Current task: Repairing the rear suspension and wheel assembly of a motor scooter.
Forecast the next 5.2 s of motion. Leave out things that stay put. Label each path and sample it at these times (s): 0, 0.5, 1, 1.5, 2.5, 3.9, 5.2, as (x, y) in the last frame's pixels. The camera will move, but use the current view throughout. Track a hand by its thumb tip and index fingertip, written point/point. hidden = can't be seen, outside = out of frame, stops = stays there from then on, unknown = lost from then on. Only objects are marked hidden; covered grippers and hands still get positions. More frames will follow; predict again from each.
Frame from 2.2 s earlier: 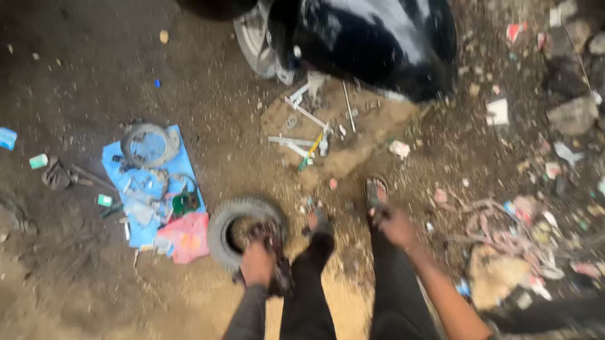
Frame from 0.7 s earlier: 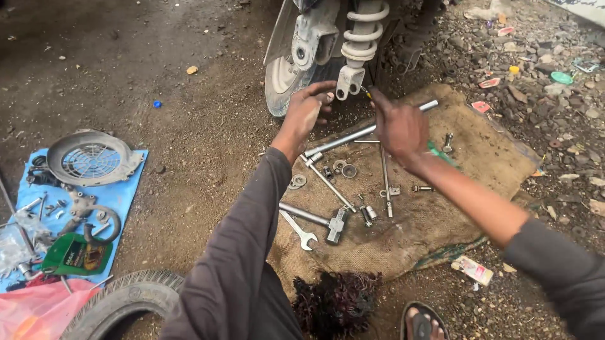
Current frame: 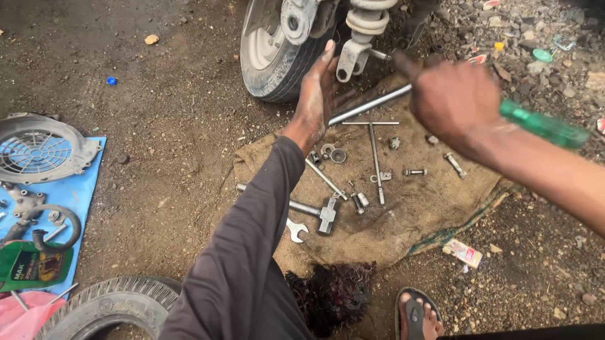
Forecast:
yellow screwdriver with green handle: (482, 99) (485, 83) (497, 95) (530, 74) (407, 167) stops
left hand: (326, 47)/(334, 46) (320, 49)/(340, 41) (324, 48)/(350, 48) (332, 41)/(351, 34) (276, 74)/(273, 65) (193, 81)/(189, 60) (251, 159)/(242, 162)
right hand: (418, 73)/(399, 53) (430, 64)/(389, 38) (441, 67)/(400, 39) (467, 46)/(465, 56) outside/(348, 298) outside outside

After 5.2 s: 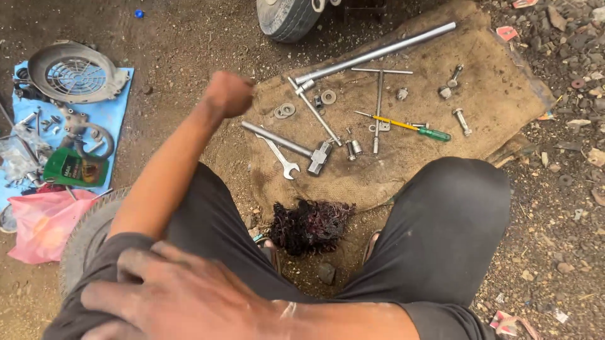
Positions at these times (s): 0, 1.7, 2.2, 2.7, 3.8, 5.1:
dark tangled thread rag: (310, 227) (310, 227) (310, 227) (310, 227) (354, 184) (323, 145)
round metal washer: (212, 109) (212, 109) (212, 109) (212, 109) hidden (310, 146)

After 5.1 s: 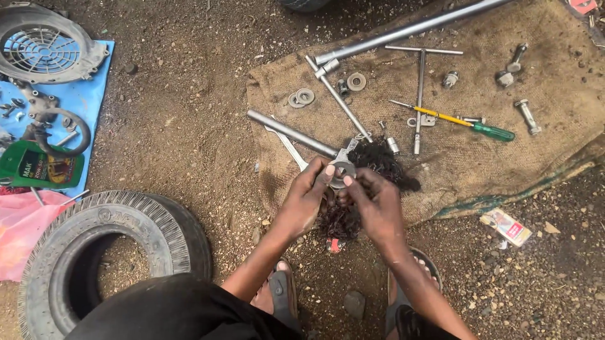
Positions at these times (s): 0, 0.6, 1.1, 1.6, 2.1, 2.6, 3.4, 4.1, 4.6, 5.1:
dark tangled thread rag: (367, 184) (366, 183) (367, 181) (365, 169) (364, 192) outside (398, 80) (323, 44) outside (356, 128)
round metal washer: (341, 173) (348, 183) (328, 116) (328, 116) (328, 116) (328, 116) (328, 116) (328, 116) (328, 116) hidden
round metal washer: (296, 100) (296, 100) (296, 100) (289, 97) (300, 110) (314, 129) stops
left hand: (334, 176)/(338, 174) (336, 182)/(331, 181) (291, 143)/(294, 138) (297, 100)/(293, 96) (313, 116)/(303, 103) (311, 93)/(315, 38) (260, 139)/(258, 138) (245, 135)/(251, 132) (249, 128)/(248, 129) (226, 173)/(224, 172)
right hand: (348, 186)/(343, 181) (352, 184)/(353, 174) (347, 188)/(362, 144) (346, 194)/(362, 148) (364, 192)/(362, 162) outside outside (356, 25)/(374, 14) outside (364, 134)/(356, 106)

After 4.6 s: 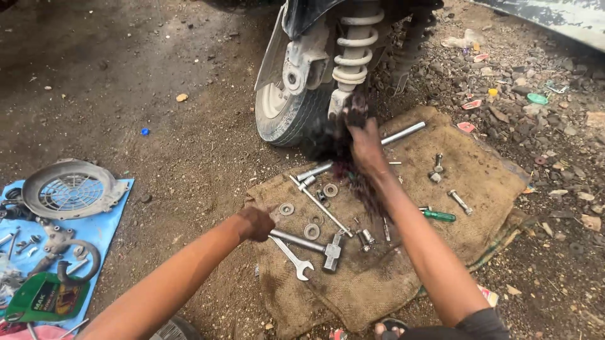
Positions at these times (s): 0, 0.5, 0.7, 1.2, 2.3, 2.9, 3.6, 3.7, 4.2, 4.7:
dark tangled thread rag: (348, 146) (350, 219) (359, 245) stops
yellow screwdriver with green handle: (416, 211) (416, 211) (416, 211) (413, 214) (474, 117) (469, 111) (484, 112) (486, 114) (453, 136) (437, 148)
left hand: (259, 235)/(257, 237) (238, 278)/(235, 278) (252, 273)/(241, 278) (260, 293)/(260, 286) (245, 282)/(252, 279) (252, 281)/(250, 278) (248, 299)/(248, 296) (243, 306)/(242, 301) (208, 309)/(224, 307) (235, 307)/(242, 301)
right hand: (345, 119)/(349, 123) (354, 226)/(344, 208) (388, 223)/(380, 214) (406, 211)/(401, 204) (440, 100)/(437, 100) (430, 97)/(425, 96) (436, 101)/(440, 105) (436, 97)/(441, 101) (416, 139)/(428, 143) (403, 153)/(410, 158)

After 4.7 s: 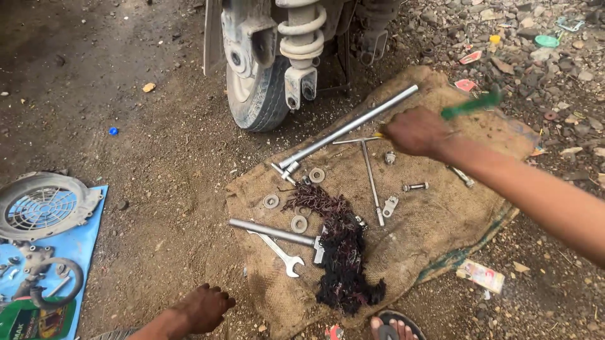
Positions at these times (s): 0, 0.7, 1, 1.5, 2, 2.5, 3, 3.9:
dark tangled thread rag: (340, 247) (340, 247) (340, 247) (340, 247) (339, 266) (286, 260) stops
yellow screwdriver with green handle: (430, 117) (371, 99) (379, 99) (357, 131) (369, 223) (360, 216) (280, 158) (284, 149)
left hand: (222, 316)/(231, 307) (232, 303)/(235, 295) (227, 303)/(232, 296) (225, 305)/(226, 300) (224, 303)/(227, 300) (219, 285)/(234, 281) (233, 170)/(237, 172) (278, 88)/(272, 74)
right hand: (389, 128)/(399, 132) (362, 90)/(364, 89) (360, 68)/(365, 76) (345, 107)/(347, 107) (328, 242)/(325, 238) (358, 216)/(360, 208) (282, 160)/(285, 164) (262, 124)/(256, 125)

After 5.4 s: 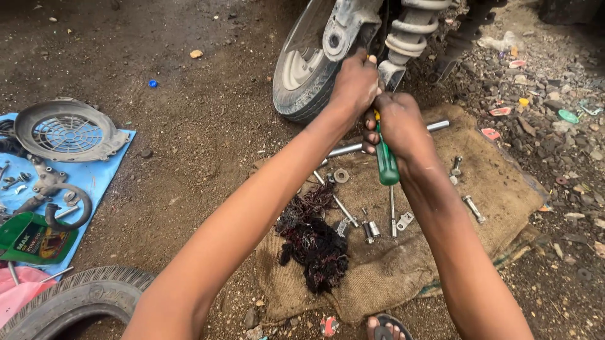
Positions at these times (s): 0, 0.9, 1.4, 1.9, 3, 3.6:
yellow screwdriver with green handle: (379, 121) (373, 121) (381, 126) (371, 130) (377, 134) (405, 194)
left hand: (372, 57)/(367, 46) (293, 86)/(296, 85) (344, 49)/(328, 32) (330, 65)/(341, 39) (331, 59)/(330, 36) (321, 123)/(306, 115)
right hand: (377, 85)/(369, 101) (370, 114)/(368, 123) (380, 131)/(378, 136) (376, 130)/(370, 139) (375, 129)/(368, 141) (403, 195)/(401, 196)

